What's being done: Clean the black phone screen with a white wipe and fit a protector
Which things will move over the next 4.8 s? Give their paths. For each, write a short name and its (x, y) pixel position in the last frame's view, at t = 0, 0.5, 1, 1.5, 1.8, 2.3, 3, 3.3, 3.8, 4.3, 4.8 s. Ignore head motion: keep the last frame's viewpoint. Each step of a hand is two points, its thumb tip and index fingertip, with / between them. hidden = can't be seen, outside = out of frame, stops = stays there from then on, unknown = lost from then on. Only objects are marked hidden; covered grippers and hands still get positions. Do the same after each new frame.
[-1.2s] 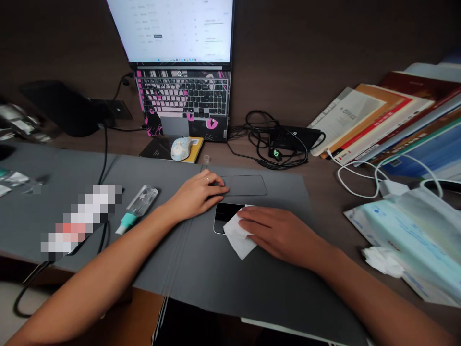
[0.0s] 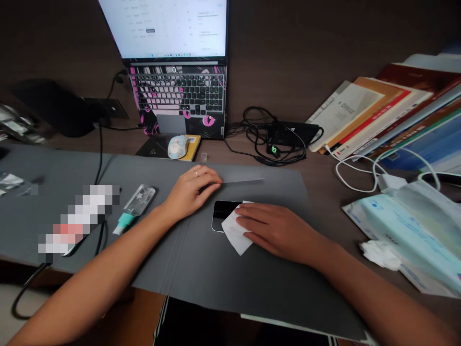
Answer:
white wipe: (238, 230) (239, 228) (236, 225) (227, 225) (226, 218) (222, 226) (237, 225) (239, 225) (259, 209) (260, 217) (264, 219)
clear black-edged screen protector: (238, 180) (223, 160) (233, 174) stops
left hand: (219, 185)/(222, 186) (207, 173)/(211, 166) (213, 180)/(220, 178) (204, 186)/(214, 176) (203, 184)/(212, 177) (216, 194)/(223, 198) (223, 194)/(227, 194) (220, 189)/(224, 190) (221, 196)/(225, 197) stops
right hand: (245, 232)/(236, 222) (245, 232)/(235, 221) (241, 238)/(234, 219) (236, 269)/(219, 225) (232, 265)/(218, 218) (230, 271)/(215, 223) (232, 248)/(231, 223) (239, 256)/(229, 228) (251, 227)/(245, 216) (247, 230)/(250, 219) (248, 224)/(246, 220)

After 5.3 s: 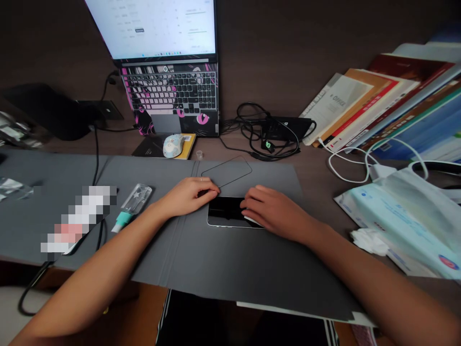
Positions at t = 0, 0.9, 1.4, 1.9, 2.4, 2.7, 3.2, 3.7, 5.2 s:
white wipe: (254, 217) (253, 215) (250, 212) (243, 210) (235, 212) (233, 216) (229, 215) (226, 216) (232, 211)
right hand: (243, 215)/(241, 213) (243, 214)/(240, 211) (242, 217)/(237, 210) (237, 230)/(233, 216) (236, 255)/(223, 216) (236, 259)/(222, 219) (231, 268)/(217, 220) (226, 266)/(214, 217) (232, 257)/(221, 214)

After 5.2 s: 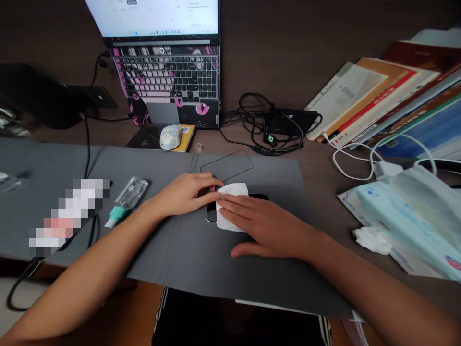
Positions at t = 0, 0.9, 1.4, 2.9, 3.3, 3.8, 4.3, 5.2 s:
white wipe: (232, 207) (248, 208) (248, 211) (253, 212) (255, 213) (254, 213) (254, 212) (273, 208)
right hand: (231, 254)/(220, 209) (241, 219)/(238, 213) (242, 219)/(235, 212) (246, 215)/(247, 214) (250, 210)/(252, 213) (247, 211)/(244, 209) (248, 213)/(247, 214) (260, 195)/(260, 202)

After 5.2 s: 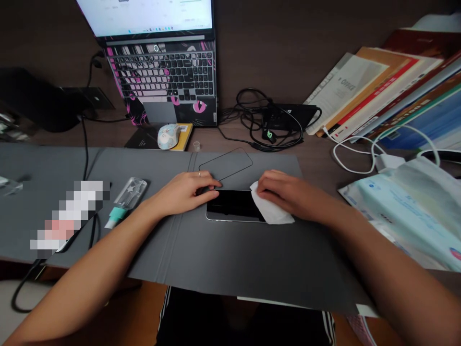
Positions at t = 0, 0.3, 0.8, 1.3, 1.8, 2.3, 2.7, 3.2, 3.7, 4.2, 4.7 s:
white wipe: (272, 205) (274, 205) (276, 207) (247, 205) (211, 200) (215, 209) (247, 210) (262, 209) (259, 218) (267, 220) (256, 225)
left hand: (217, 192)/(222, 188) (217, 192)/(221, 188) (217, 190)/(221, 189) (217, 182)/(214, 191) (207, 169)/(201, 182) (207, 173)/(203, 184) (222, 211)/(225, 191) (219, 215)/(225, 193) (219, 222)/(226, 191) (220, 219)/(226, 190) (220, 218)/(225, 192)
right hand: (259, 192)/(260, 198) (263, 197)/(265, 202) (263, 206)/(267, 209) (233, 198)/(241, 202) (204, 202)/(205, 198) (217, 226)/(208, 218) (244, 227)/(240, 219) (250, 208)/(249, 206) (250, 217)/(247, 212) (252, 220)/(251, 217) (241, 217)/(244, 217)

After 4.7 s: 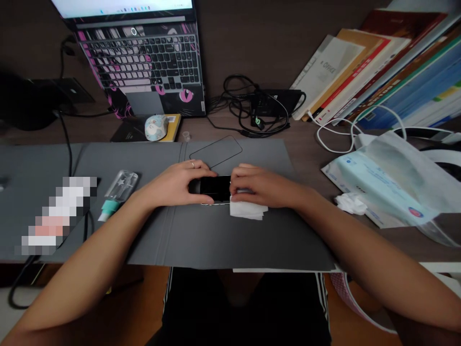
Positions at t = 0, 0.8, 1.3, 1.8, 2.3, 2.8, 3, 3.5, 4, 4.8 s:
white wipe: (247, 205) (244, 206) (247, 204) (245, 205) (247, 205) (247, 204) (247, 204) (244, 206) (243, 201) (226, 192)
left hand: (213, 201)/(217, 177) (214, 203)/(218, 177) (213, 202)/(218, 177) (214, 202)/(218, 177) (214, 203)/(218, 178) (214, 202)/(218, 177) (213, 201)/(217, 177) (214, 203)/(219, 176) (215, 195)/(218, 176) (212, 183)/(219, 174)
right hand: (233, 199)/(236, 199) (230, 201)/(233, 199) (231, 201)/(234, 202) (231, 200)/(234, 200) (231, 200)/(234, 201) (232, 199)/(234, 199) (232, 200)/(235, 199) (230, 199)/(235, 199) (229, 195)/(231, 197) (224, 216)/(215, 195)

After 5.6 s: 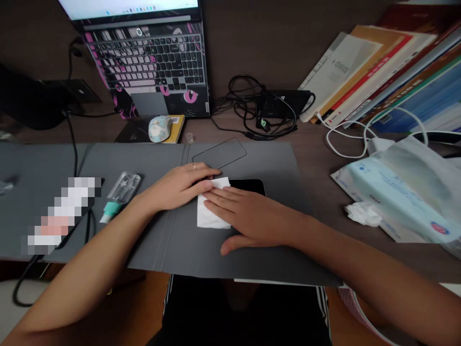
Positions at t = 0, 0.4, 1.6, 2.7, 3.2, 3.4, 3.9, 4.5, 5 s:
white wipe: (214, 203) (214, 197) (257, 196) (267, 166) (274, 159) (276, 166) (268, 181) stops
clear black-edged screen protector: (220, 155) (220, 155) (220, 155) (221, 155) (229, 152) (231, 159) (231, 167) (231, 174) (229, 169)
left hand: (212, 181)/(220, 173) (210, 179)/(220, 172) (210, 176)/(218, 169) (212, 169)/(210, 144) (215, 174)/(203, 126) (215, 180)/(205, 129) (213, 185)/(212, 139) (212, 175)/(220, 170) (216, 173)/(213, 179)
right hand: (220, 245)/(207, 198) (217, 250)/(205, 199) (243, 197)/(249, 192) (266, 159)/(262, 162) (273, 152)/(266, 153) (272, 148)/(268, 152) (247, 184)/(238, 156) (250, 176)/(244, 176) (247, 174)/(246, 162)

